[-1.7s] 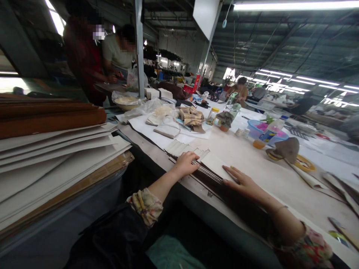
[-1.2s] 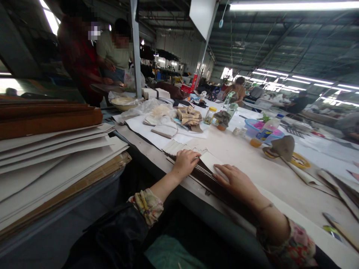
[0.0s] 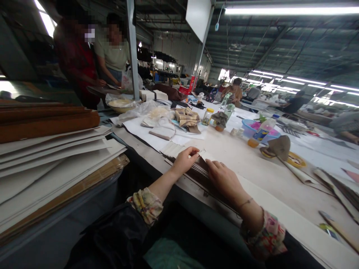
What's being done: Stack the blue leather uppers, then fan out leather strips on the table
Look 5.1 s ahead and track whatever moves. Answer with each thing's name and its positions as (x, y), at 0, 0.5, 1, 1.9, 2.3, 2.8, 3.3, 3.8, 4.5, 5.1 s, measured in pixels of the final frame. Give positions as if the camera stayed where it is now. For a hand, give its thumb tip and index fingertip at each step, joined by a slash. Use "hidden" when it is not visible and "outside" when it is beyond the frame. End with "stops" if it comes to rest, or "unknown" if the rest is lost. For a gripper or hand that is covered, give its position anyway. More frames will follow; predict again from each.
stack of white-backed brown leather strips: (215, 172) (214, 172) (214, 173) (207, 173) stops
left hand: (198, 157)/(199, 153) (193, 165)/(195, 161) (192, 165)/(193, 165) (187, 165)/(188, 163) (184, 162)/(184, 164) (190, 159)/(192, 159) (188, 164)/(189, 164) (187, 164)/(188, 165) (187, 161)/(190, 156) (184, 164)/(189, 153)
right hand: (211, 171)/(206, 161) (214, 178)/(205, 169) (210, 176)/(206, 172) (205, 173)/(206, 165) (204, 173)/(205, 168) (205, 171)/(206, 170) (208, 172)/(207, 174) (210, 175)/(206, 175) (211, 176)/(206, 172) (207, 175)/(201, 168)

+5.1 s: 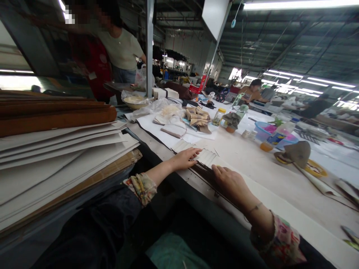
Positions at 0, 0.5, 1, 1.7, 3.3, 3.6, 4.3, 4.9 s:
stack of white-backed brown leather strips: (219, 173) (219, 173) (220, 173) (219, 173) (217, 165) (220, 172) (220, 174) (216, 172)
left hand: (196, 163)/(202, 152) (196, 162)/(196, 162) (196, 160)/(195, 160) (195, 163)/(196, 160) (199, 158)/(199, 155) (197, 162)/(196, 156) (188, 159)/(191, 148) (184, 161)/(187, 149)

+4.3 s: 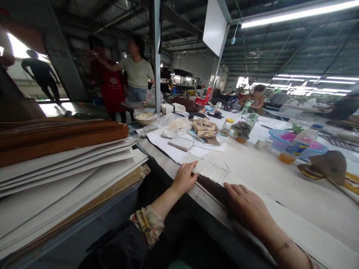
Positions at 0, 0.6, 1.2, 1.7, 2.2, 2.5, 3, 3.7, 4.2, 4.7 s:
stack of white-backed brown leather strips: (231, 191) (227, 189) (224, 187) (218, 177) (223, 188) (230, 194) (231, 192) (226, 191) stops
left hand: (196, 174)/(198, 163) (192, 176)/(194, 164) (195, 169)/(192, 161) (208, 176)/(207, 166) (207, 190)/(209, 185) (204, 188)/(209, 185) (194, 182)/(199, 177) (178, 161)/(179, 160) (190, 166)/(191, 167) (200, 163)/(202, 171)
right hand: (234, 197)/(225, 185) (227, 193)/(218, 183) (227, 192)/(219, 183) unknown

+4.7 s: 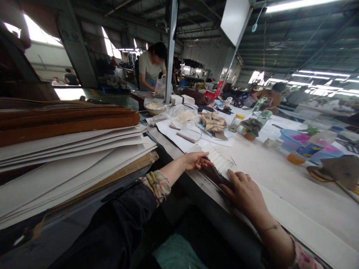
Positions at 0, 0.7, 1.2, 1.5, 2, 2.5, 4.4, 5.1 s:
left hand: (208, 154)/(210, 161) (213, 163)/(217, 170) (211, 171)/(214, 169) (195, 164)/(198, 163) (187, 154)/(189, 150) (190, 151)/(189, 153) (194, 150)/(194, 153) (214, 159)/(216, 174)
right hand: (224, 184)/(229, 172) (224, 181)/(230, 168) (231, 185)/(227, 171) (232, 186)/(223, 173) (235, 188)/(224, 175) (237, 183)/(234, 176) (238, 182)/(234, 178) (233, 187)/(233, 176)

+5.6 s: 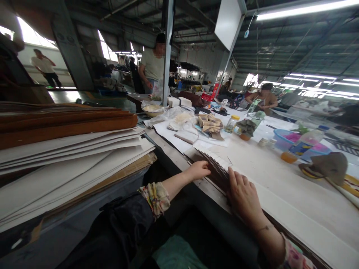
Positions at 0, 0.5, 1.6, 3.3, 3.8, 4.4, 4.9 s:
stack of white-backed brown leather strips: (231, 182) (231, 182) (227, 174) hidden hidden (258, 202) (276, 209)
left hand: (210, 172)/(212, 171) (193, 163)/(194, 165) (189, 154)/(188, 154) unknown

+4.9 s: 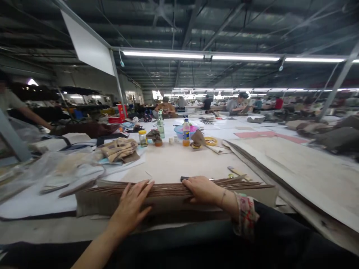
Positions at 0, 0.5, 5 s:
stack of white-backed brown leather strips: (171, 199) (193, 205) hidden
left hand: (149, 206)/(153, 188) (161, 211)/(163, 208) unknown
right hand: (187, 206)/(186, 188) (200, 209)/(201, 192) unknown

